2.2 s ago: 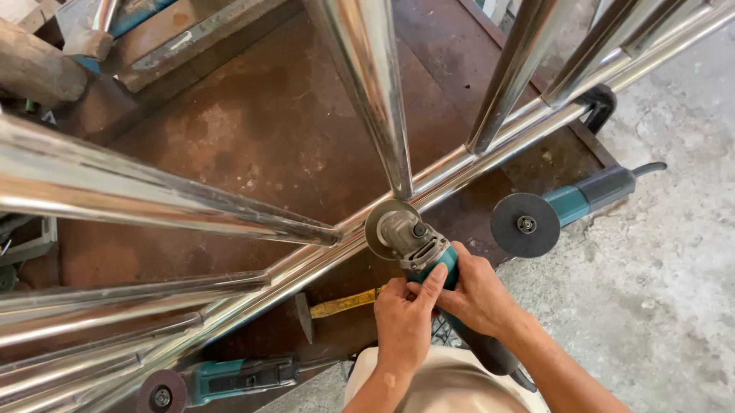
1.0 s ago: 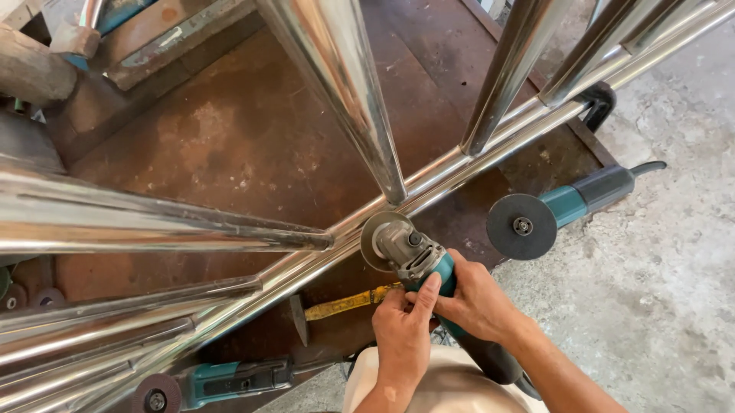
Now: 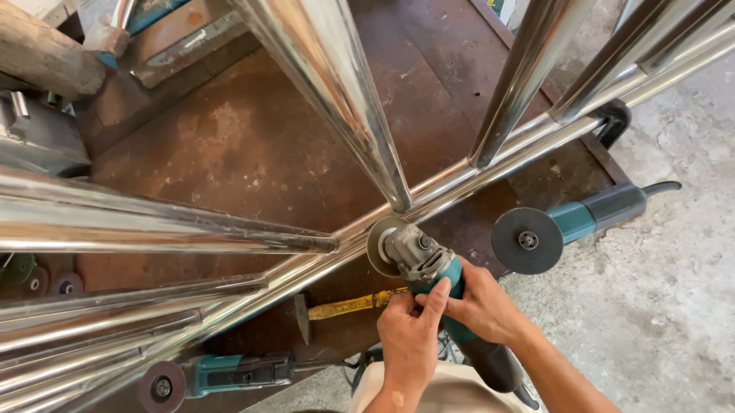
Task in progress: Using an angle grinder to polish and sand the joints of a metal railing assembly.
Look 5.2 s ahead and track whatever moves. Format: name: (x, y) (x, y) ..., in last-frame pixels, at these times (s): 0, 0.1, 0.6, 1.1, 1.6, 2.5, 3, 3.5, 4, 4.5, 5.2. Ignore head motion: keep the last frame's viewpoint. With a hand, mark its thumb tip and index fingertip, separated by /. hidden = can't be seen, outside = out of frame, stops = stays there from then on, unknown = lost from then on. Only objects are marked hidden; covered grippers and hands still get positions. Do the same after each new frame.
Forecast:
teal angle grinder with red switch and sanding disc: (448, 291) (448, 290) (452, 284) (453, 282) (454, 281) (437, 288) (457, 280) (445, 275) (432, 276) (431, 259) (441, 261)
left hand: (445, 287)/(436, 315) (444, 284)/(434, 316) (447, 284)/(444, 307) (443, 285)/(444, 301) (444, 284)/(441, 306) (424, 286)/(423, 301) (440, 282)/(450, 292) (424, 284)/(440, 290) (407, 290)/(430, 282) (402, 276)/(435, 268) (412, 275)/(443, 275)
right hand: (422, 302)/(425, 273) (425, 299)/(429, 273) (431, 297)/(437, 269) (433, 298)/(442, 267) (430, 296)/(441, 270) (409, 297)/(422, 271) (434, 295)/(452, 269) (430, 293)/(448, 266) (429, 296)/(444, 270) (429, 282)/(458, 247) (435, 284)/(461, 255)

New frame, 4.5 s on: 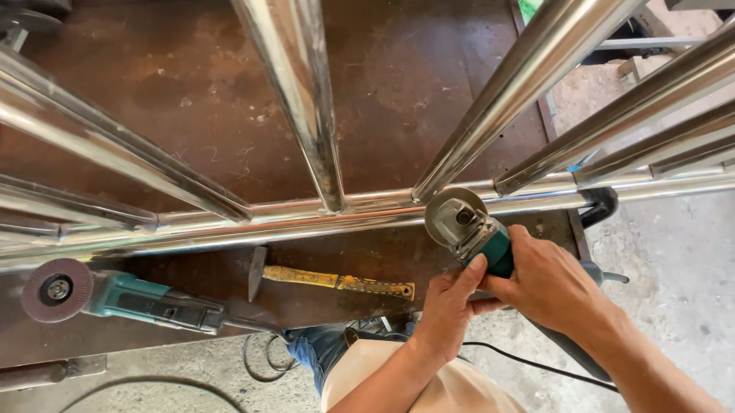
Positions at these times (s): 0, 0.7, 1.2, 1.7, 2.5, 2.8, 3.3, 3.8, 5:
teal angle grinder with red switch and sanding disc: (498, 259) (508, 265) (508, 263) (515, 250) (508, 262) (504, 262) (507, 270) (500, 278) (491, 286)
left hand: (477, 263)/(500, 268) (486, 266)/(506, 277) (485, 267)/(507, 276) (492, 252)/(516, 268) (490, 266)/(509, 274) (487, 267)/(506, 272) (495, 270)/(507, 280) (492, 275)/(490, 298) (497, 281)/(474, 309)
right hand: (483, 280)/(520, 260) (489, 284)/(520, 268) (484, 286)/(526, 270) (497, 272)/(533, 256) (492, 284)/(524, 266) (489, 284)/(519, 266) (491, 287)/(510, 272) (477, 286)/(495, 277) (468, 291)/(466, 266)

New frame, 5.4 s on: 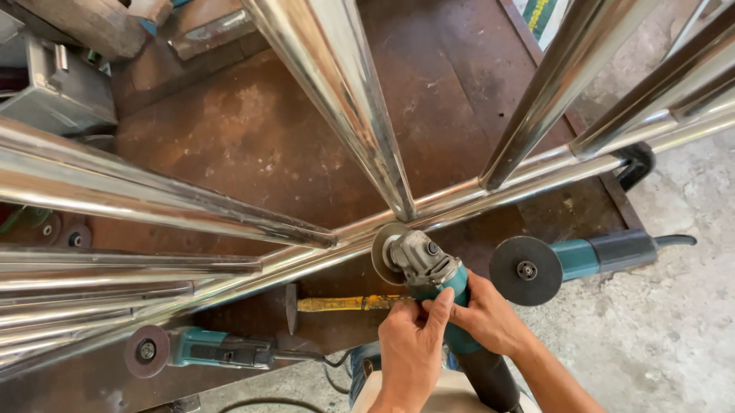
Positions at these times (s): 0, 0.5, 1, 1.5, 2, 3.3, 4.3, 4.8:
teal angle grinder with red switch and sanding disc: (452, 301) (456, 296) (452, 284) (437, 267) (437, 250) (463, 302) (458, 311) (469, 309)
left hand: (450, 297)/(437, 325) (451, 297)/(442, 328) (429, 289)/(452, 291) (405, 276)/(438, 279) (404, 257)/(443, 263) (462, 317)/(437, 315) (463, 320)/(438, 316) (476, 319)/(449, 312)
right hand: (433, 307)/(432, 286) (437, 305)/(439, 290) (435, 299)/(459, 279) (431, 288)/(463, 268) (426, 272)/(463, 254) (486, 256)/(449, 263) (484, 270)/(442, 279) (483, 261)/(443, 272)

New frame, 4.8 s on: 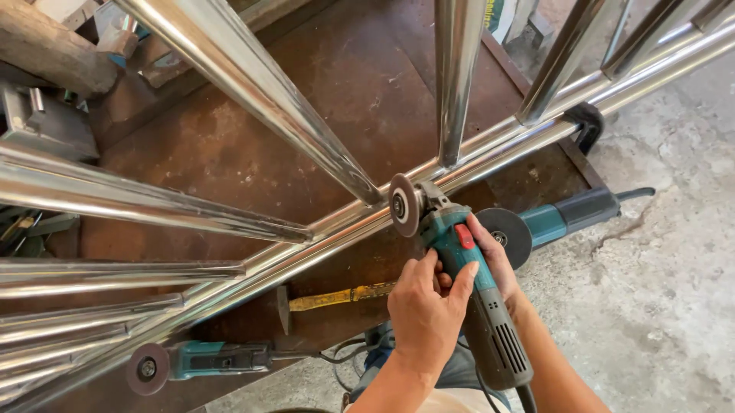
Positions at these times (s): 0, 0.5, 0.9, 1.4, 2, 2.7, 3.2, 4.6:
teal angle grinder with red switch and sanding disc: (465, 264) (464, 258) (443, 280) (398, 302) (358, 290) (385, 335) (381, 311) (427, 302)
left hand: (472, 268)/(446, 266) (470, 259)/(445, 263) (448, 286)/(422, 278) (375, 294)/(385, 295) (338, 276)/(350, 280) (372, 316)/(395, 312) (362, 280)/(397, 275) (428, 313)/(427, 307)
right hand: (474, 219)/(438, 237) (473, 210)/(436, 242) (464, 243)/(427, 267) (393, 274)/(391, 284) (348, 255)/(348, 270) (380, 394)/(409, 329) (383, 360)/(411, 300) (420, 336)/(420, 320)

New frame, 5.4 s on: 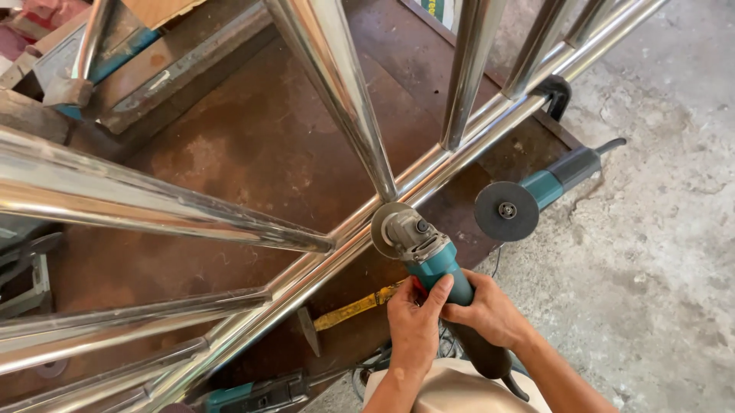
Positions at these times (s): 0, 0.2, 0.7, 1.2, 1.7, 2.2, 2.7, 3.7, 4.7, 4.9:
teal angle grinder with red switch and sanding disc: (443, 275) (452, 271) (445, 273) (446, 270) (444, 270) (441, 267) (438, 273) (452, 258) (453, 255) (453, 249)
left hand: (447, 284)/(445, 276) (450, 283)/(445, 277) (453, 280)/(446, 278) (459, 278)/(447, 275) (460, 274)/(445, 277) (454, 274)/(440, 279) (448, 279)/(437, 280) (473, 259)/(452, 265) (462, 254)/(452, 257) (459, 253)/(453, 253)
right hand: (445, 310)/(442, 296) (448, 311)/(444, 295) (450, 307)/(444, 295) (446, 303)/(439, 287) (444, 305)/(437, 294) (442, 303)/(436, 290) (442, 306)/(435, 291) (429, 281)/(441, 281) (426, 279)/(450, 279) (424, 278)/(454, 275)

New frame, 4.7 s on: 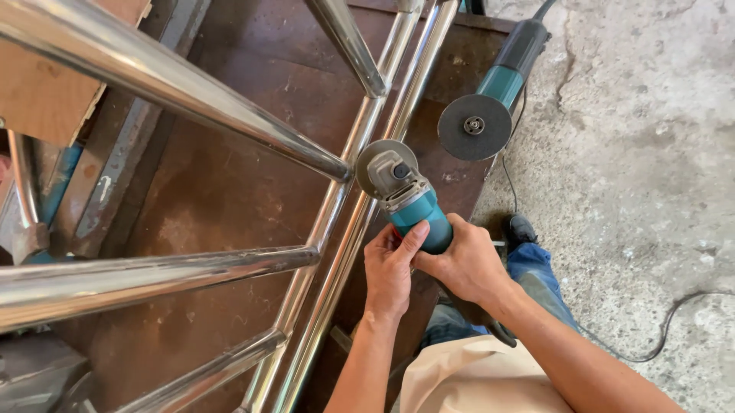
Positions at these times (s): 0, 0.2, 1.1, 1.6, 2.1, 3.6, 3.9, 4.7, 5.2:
teal angle grinder with red switch and sanding disc: (425, 223) (423, 217) (490, 258) outside hidden (552, 253) (462, 263) (415, 273) (406, 270)
teal and gray angle grinder with black disc: (500, 88) (500, 88) (500, 88) (483, 147) (405, 248) (319, 331) stops
left hand: (428, 220)/(422, 226) (426, 219)/(423, 221) (445, 268)/(459, 252) (505, 149)/(479, 129) (425, 244)/(413, 214) (346, 205)/(323, 208) (350, 189)/(312, 226) (413, 279)/(407, 264) (410, 284)/(386, 262)
right hand: (408, 256)/(437, 244) (404, 256)/(439, 239) (473, 292)/(475, 270) (719, 296)/(718, 292) outside (538, 285)/(532, 255) (441, 288)/(448, 257) (414, 261)/(400, 256) (406, 261)/(391, 261)

